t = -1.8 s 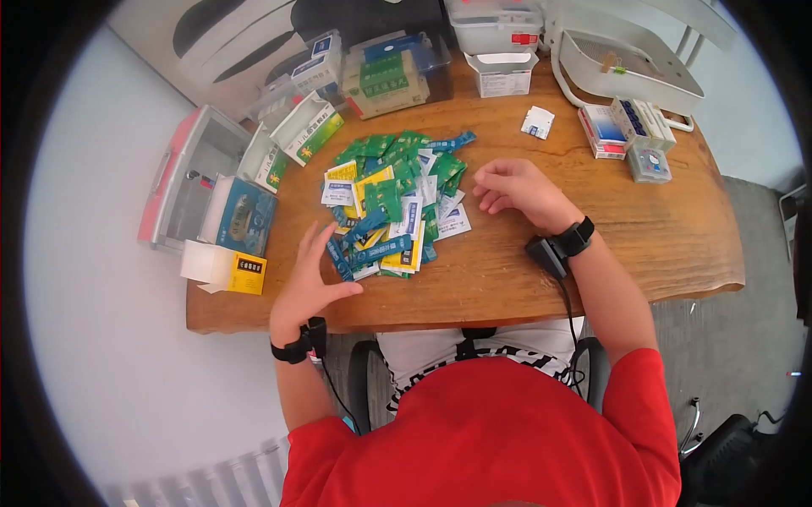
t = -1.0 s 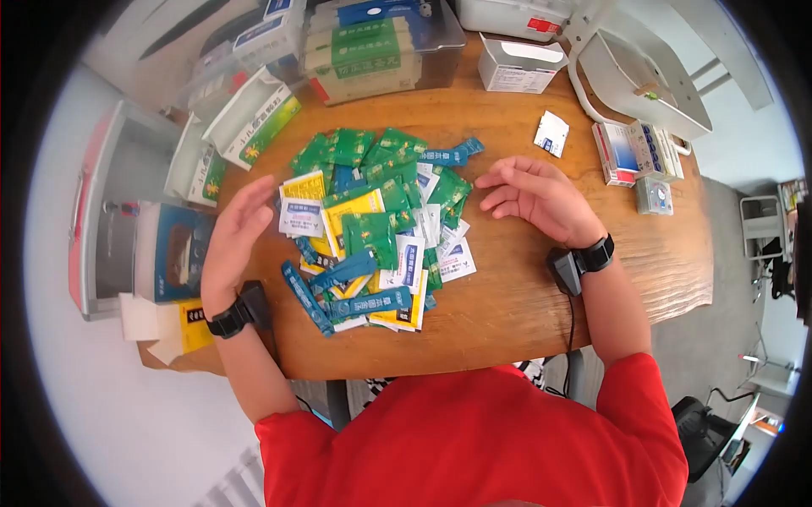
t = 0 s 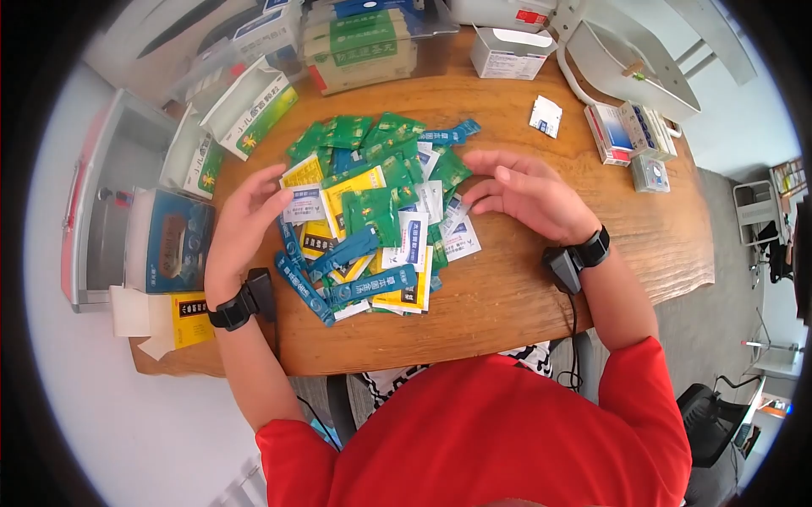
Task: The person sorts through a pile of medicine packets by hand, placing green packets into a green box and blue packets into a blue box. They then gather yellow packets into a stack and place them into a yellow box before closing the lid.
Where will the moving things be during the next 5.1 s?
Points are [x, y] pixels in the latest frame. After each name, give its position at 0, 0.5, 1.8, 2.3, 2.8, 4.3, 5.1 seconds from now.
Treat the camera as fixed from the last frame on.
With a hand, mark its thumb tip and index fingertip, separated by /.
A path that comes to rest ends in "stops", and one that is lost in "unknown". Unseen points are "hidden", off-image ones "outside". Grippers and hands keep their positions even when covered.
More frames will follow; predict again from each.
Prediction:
green medicine packet: [450, 169] [450, 169] [479, 155] [476, 158] [490, 131] [432, 98] [384, 77]
left hand: [284, 194]/[283, 169] [303, 204]/[299, 175] [297, 203]/[297, 175] [297, 203]/[297, 174] [279, 186]/[274, 156] [436, 91]/[429, 103] [388, 81]/[382, 68]
right hand: [500, 169]/[465, 162] [494, 167]/[459, 170] [511, 155]/[506, 148] [506, 160]/[502, 152] [519, 131]/[515, 130] [471, 107]/[450, 98] [488, 145]/[489, 133]

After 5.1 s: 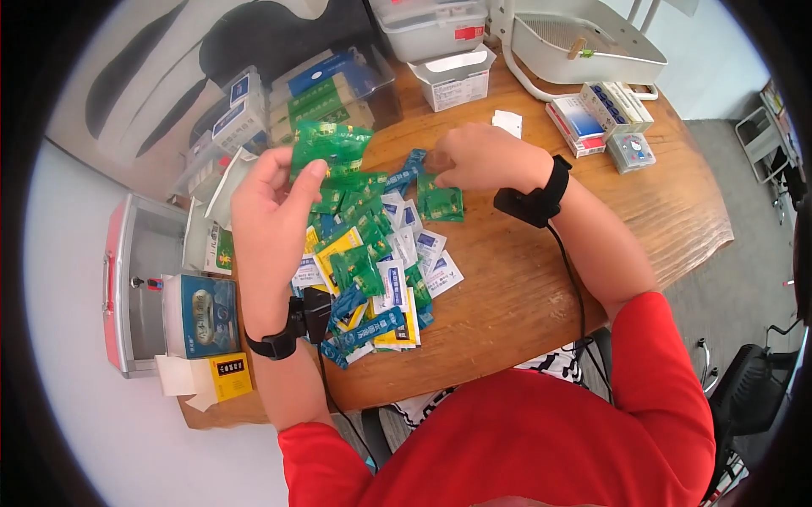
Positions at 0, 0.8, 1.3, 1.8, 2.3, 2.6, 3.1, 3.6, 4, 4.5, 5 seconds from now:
green medicine packet: [330, 152] [334, 150] [325, 136] [326, 141] [327, 141] [316, 157] [296, 137] [347, 143] [362, 148] stops
green medicine packet: [440, 200] [386, 139] [368, 146] [369, 160] [368, 163] [364, 144] [429, 193] [448, 205] stops
left hand: [320, 166]/[316, 154] [321, 161]/[327, 143] [320, 159]/[333, 152] [323, 156]/[337, 159] [322, 154]/[338, 158] [305, 152]/[320, 155] [275, 160]/[272, 143] [327, 165]/[312, 132] [354, 179]/[319, 116] [364, 184]/[324, 114] [362, 184]/[323, 115]
right hand: [447, 180]/[449, 166] [410, 142]/[412, 140] [373, 178]/[382, 175] [366, 199]/[365, 193] [363, 202]/[364, 198] [371, 184]/[376, 188] [443, 189]/[450, 180] [387, 164]/[396, 152] [392, 137]/[394, 162] [393, 127]/[395, 159] [394, 128]/[394, 159]

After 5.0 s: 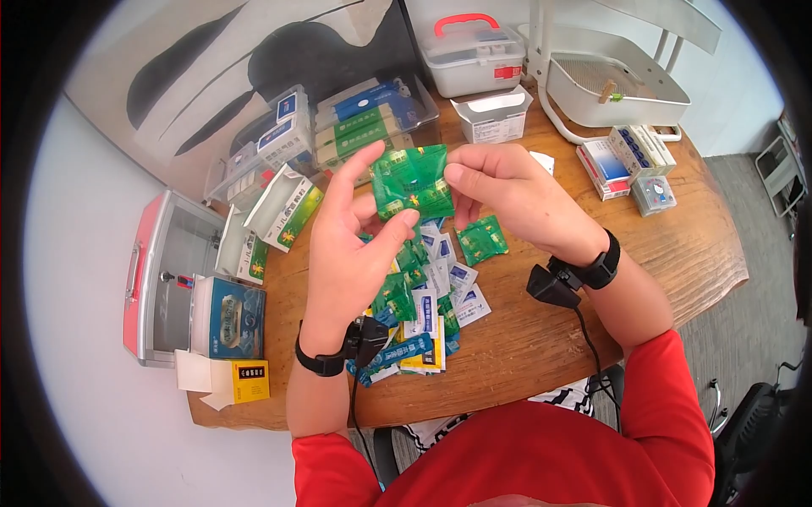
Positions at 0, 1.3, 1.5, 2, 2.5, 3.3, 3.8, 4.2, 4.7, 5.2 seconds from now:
white cardboard medicine box: [492, 117] [492, 117] [492, 117] [492, 117] [492, 117] [492, 117] [492, 117] [494, 129] [497, 136] [502, 133]
green medicine packet: [411, 184] [401, 191] [360, 175] [337, 259] [325, 320] [352, 279] stops
left hand: [412, 217]/[378, 148] [418, 215]/[378, 146] [375, 197]/[365, 172] [344, 292]/[324, 293] [353, 376]/[315, 314] [412, 370]/[378, 289] [398, 368]/[370, 281] [316, 259]/[318, 227] [287, 246]/[297, 238] [295, 247]/[304, 243]
right hand: [445, 169]/[442, 197] [432, 200]/[430, 200] [446, 181]/[442, 170] [467, 223]/[467, 200] [525, 166]/[533, 144] [448, 252]/[451, 230] [520, 143]/[516, 114] [507, 136]/[509, 129] [508, 145]/[513, 136] [482, 192]/[478, 206]

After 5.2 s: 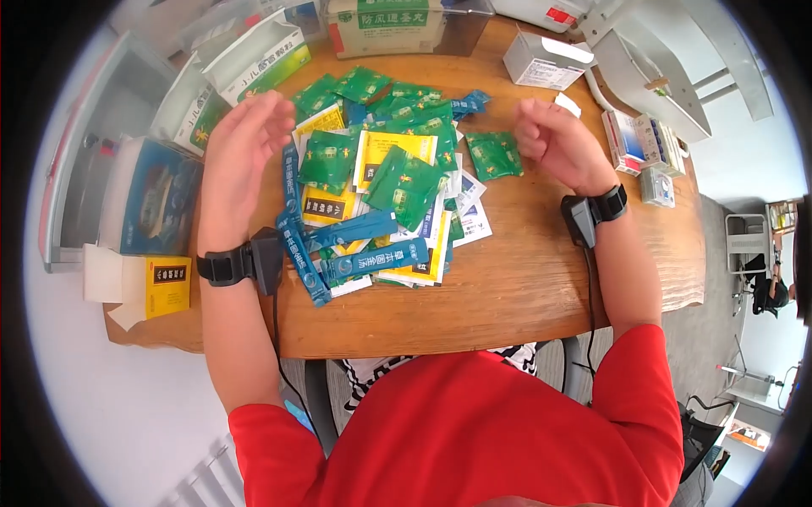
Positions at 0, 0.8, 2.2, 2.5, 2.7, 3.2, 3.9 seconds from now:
white cardboard medicine box: [547, 62] [547, 62] [547, 62] [547, 62] [547, 62] [547, 62] [515, 55]

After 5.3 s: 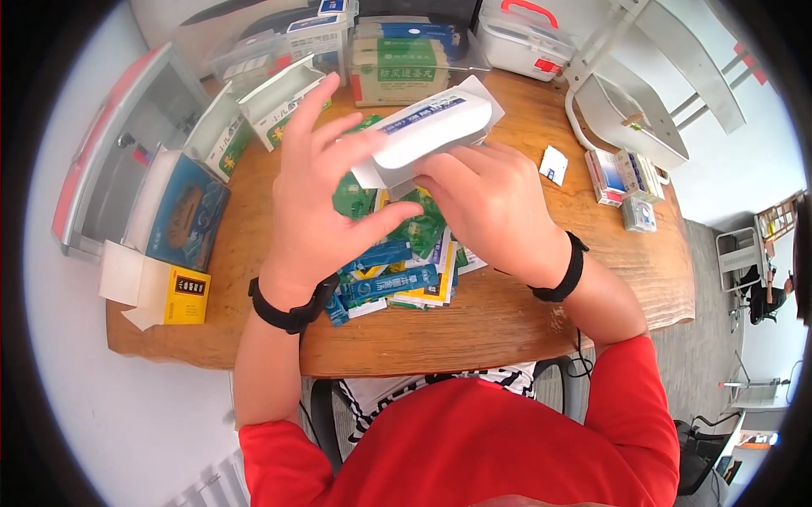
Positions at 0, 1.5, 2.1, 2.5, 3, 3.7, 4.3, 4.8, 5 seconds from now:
white cardboard medicine box: [429, 137] [405, 126] [403, 124] [391, 121] [392, 119] [446, 84] [551, 115] stops
white and blue sachet: [553, 165] [555, 164] [552, 124] [389, 145] [385, 143] hidden hidden hidden hidden
left hand: [409, 201]/[377, 119] [388, 180]/[349, 96] [385, 176]/[345, 92] [385, 176]/[343, 93] [385, 176]/[341, 93] [440, 131]/[390, 57] [541, 137]/[529, 81] [541, 114]/[499, 44] [400, 227]/[351, 135]
right hand: [438, 188]/[441, 180] [556, 163]/[567, 140] [571, 122]/[571, 123] [419, 137]/[420, 113] [461, 116]/[451, 103] [564, 173]/[554, 179] [567, 173]/[559, 178] [567, 175]/[554, 176] [552, 180]/[541, 182]

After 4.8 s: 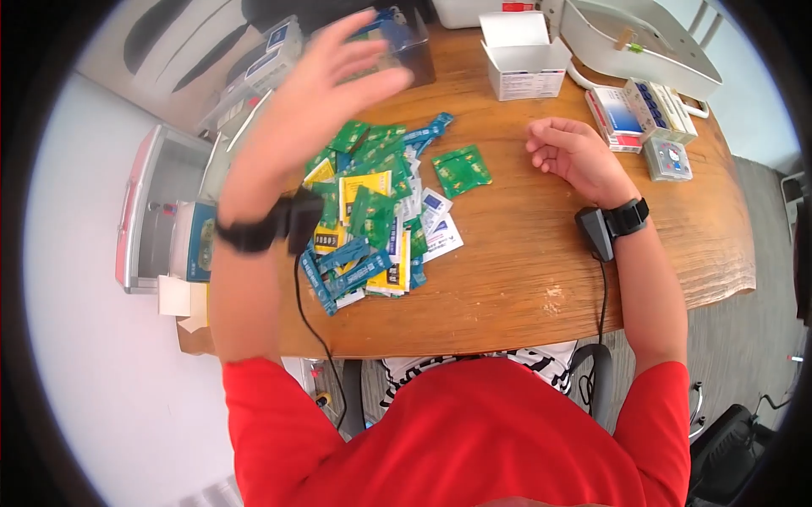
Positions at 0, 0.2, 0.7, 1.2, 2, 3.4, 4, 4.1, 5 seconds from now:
green medicine packet: [325, 203] [325, 203] [327, 198] [327, 193] [379, 195] stops
pile of mixed medicine packets: [373, 213] [373, 213] [372, 210] [368, 209] [420, 202] [411, 206] [411, 205] [410, 204] [401, 202]
left hand: [404, 87]/[368, 28] [310, 240]/[271, 173] [391, 309]/[359, 222] [389, 295]/[360, 206] [348, 224]/[348, 162] [273, 144]/[287, 134] stops
right hand: [539, 127]/[527, 133] [517, 139]/[512, 143] [402, 131]/[426, 96] [375, 165]/[389, 133] [466, 134]/[460, 127] [467, 129]/[461, 124] [472, 132]/[461, 122] [469, 138]/[457, 122] [460, 125]/[454, 95]

